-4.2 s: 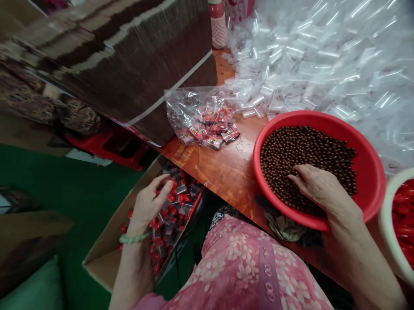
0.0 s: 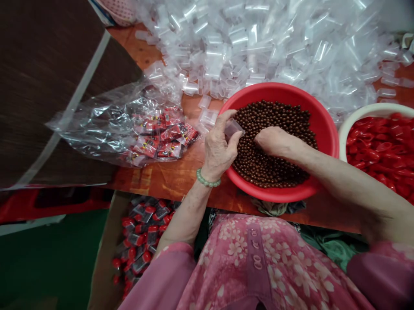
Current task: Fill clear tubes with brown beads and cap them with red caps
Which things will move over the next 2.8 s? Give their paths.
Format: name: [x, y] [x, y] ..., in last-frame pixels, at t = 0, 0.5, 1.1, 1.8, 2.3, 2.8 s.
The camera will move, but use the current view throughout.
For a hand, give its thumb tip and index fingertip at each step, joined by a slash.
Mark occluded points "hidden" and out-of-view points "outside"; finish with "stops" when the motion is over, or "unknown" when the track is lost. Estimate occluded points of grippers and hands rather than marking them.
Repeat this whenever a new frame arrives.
clear plastic tube: [233, 129] [237, 130] [232, 131] [267, 149] [288, 159] [272, 142]
clear plastic tube: hidden hidden [257, 141] [293, 140] [306, 127] [283, 130]
left hand: [244, 131]/[239, 115] [245, 133]/[239, 118] [239, 135]/[232, 127] [252, 150]/[251, 158] [284, 170]/[290, 167] [279, 159]/[276, 147]
right hand: [262, 142]/[260, 147] [248, 152]/[241, 151] [258, 149]/[258, 142] [297, 143]/[291, 134] [312, 130]/[306, 118] [279, 138]/[280, 126]

